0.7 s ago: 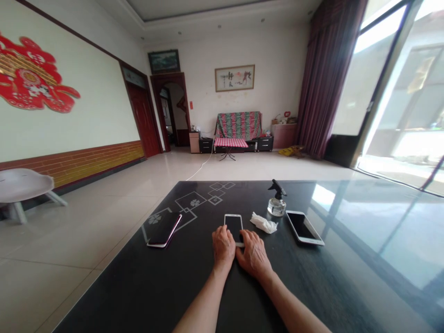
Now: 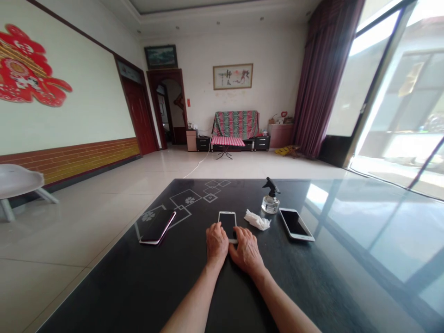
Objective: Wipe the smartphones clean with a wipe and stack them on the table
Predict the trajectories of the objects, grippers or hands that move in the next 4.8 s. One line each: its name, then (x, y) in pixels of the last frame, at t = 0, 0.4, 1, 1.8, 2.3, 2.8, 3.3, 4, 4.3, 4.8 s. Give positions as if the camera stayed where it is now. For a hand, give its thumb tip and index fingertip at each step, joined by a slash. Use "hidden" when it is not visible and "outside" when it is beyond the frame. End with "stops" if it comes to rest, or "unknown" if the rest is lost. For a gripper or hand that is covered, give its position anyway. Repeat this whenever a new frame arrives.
right hand: (234, 243)/(233, 229) (235, 243)/(233, 230) (238, 244)/(234, 230) (240, 244)/(235, 230) (241, 245)/(238, 229) (242, 245)/(240, 229) (242, 245)/(239, 229) (244, 238)/(241, 227) (249, 228)/(245, 218) (255, 221)/(256, 212)

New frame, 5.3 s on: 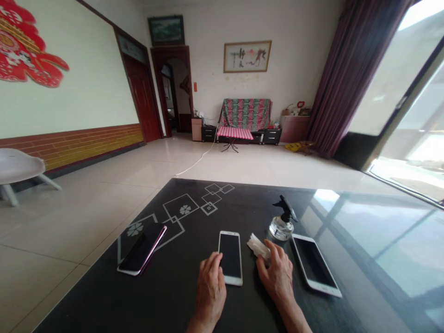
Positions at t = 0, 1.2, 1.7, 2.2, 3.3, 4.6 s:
white wipe: (258, 247) (253, 247) (233, 232) (232, 235) (226, 234) (229, 237)
left hand: (217, 268)/(222, 254) (234, 280)/(221, 242) (234, 282)/(220, 243) (230, 280)/(217, 243) stops
right hand: (262, 256)/(265, 242) (259, 253)/(257, 246) (239, 241)/(233, 230) (237, 241)/(233, 239) (230, 239)/(225, 236) (233, 243)/(226, 240)

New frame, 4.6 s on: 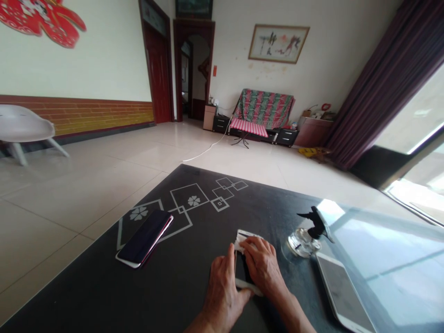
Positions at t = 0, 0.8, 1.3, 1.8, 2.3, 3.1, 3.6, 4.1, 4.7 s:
white wipe: (241, 240) (243, 245) (243, 245) (246, 256) (247, 246) (249, 278) (241, 238) (245, 259) (248, 241)
left hand: (240, 287)/(232, 246) (241, 296)/(239, 265) (236, 289)/(239, 265) (236, 288)/(240, 266) (236, 289)/(239, 268) (238, 290)/(239, 265) (239, 292)/(240, 265) (237, 292)/(239, 265) (237, 293)/(241, 261)
right hand: (248, 250)/(239, 245) (250, 253)/(243, 247) (250, 254)/(243, 248) (254, 266)/(244, 259) (254, 251)/(247, 248) (257, 287)/(246, 276) (247, 241)/(239, 237) (253, 267)/(244, 261) (254, 243)/(247, 241)

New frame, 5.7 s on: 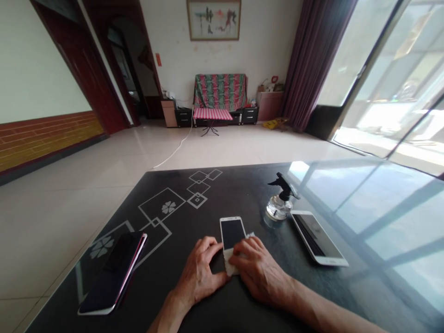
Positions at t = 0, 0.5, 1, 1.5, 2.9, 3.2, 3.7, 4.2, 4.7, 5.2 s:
white wipe: (231, 261) (223, 219) (232, 260) (221, 220) (228, 220) (222, 217) (233, 215) (243, 227) (251, 257) (248, 259)
right hand: (242, 268)/(230, 266) (229, 222)/(224, 222) (242, 269)/(235, 272) (226, 222)/(222, 224) (234, 223)/(229, 224) (227, 218)/(225, 221) (238, 218)/(233, 219) (249, 232)/(242, 231) (259, 265)/(247, 262) (255, 267)/(246, 268)

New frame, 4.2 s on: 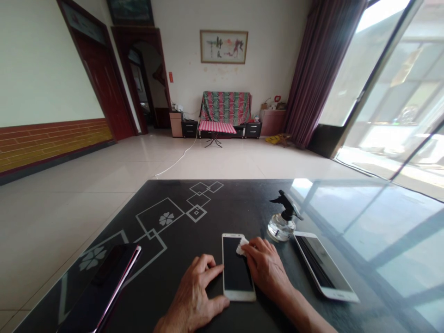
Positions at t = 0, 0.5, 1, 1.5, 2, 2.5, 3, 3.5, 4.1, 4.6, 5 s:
white wipe: (242, 247) (250, 283) (246, 285) (227, 286) (242, 275) (236, 277) (223, 239) (230, 275) (221, 238) (223, 243) (234, 275)
right hand: (249, 253)/(241, 251) (259, 294)/(245, 289) (254, 296)/(244, 296) (234, 295)/(226, 298) (248, 283)/(239, 285) (242, 283)/(235, 286) (228, 242)/(223, 244) (238, 285)/(231, 287) (228, 240)/(222, 243) (230, 249)/(223, 253) (241, 283)/(231, 282)

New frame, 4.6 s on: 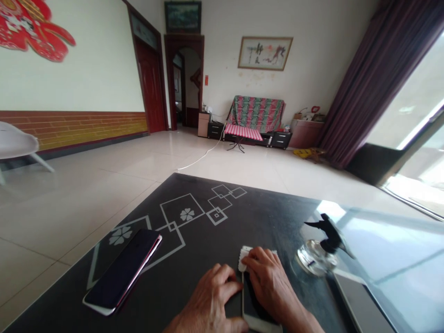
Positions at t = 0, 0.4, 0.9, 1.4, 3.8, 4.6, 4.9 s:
white wipe: (245, 256) (254, 298) (252, 272) (248, 251) (267, 314) (253, 246) (257, 248)
small white smartphone: (257, 294) (257, 280) (256, 284) (252, 281) (259, 278) (260, 283) (260, 284)
left hand: outside/(246, 291) (243, 330)/(246, 292) (247, 330)/(243, 295) (247, 300)/(241, 291) (245, 318)/(248, 288) stops
right hand: (252, 266)/(243, 267) (262, 311)/(250, 305) (261, 280)/(250, 279) (256, 256)/(247, 256) (275, 324)/(266, 324) (261, 249)/(252, 248) (264, 254)/(254, 250)

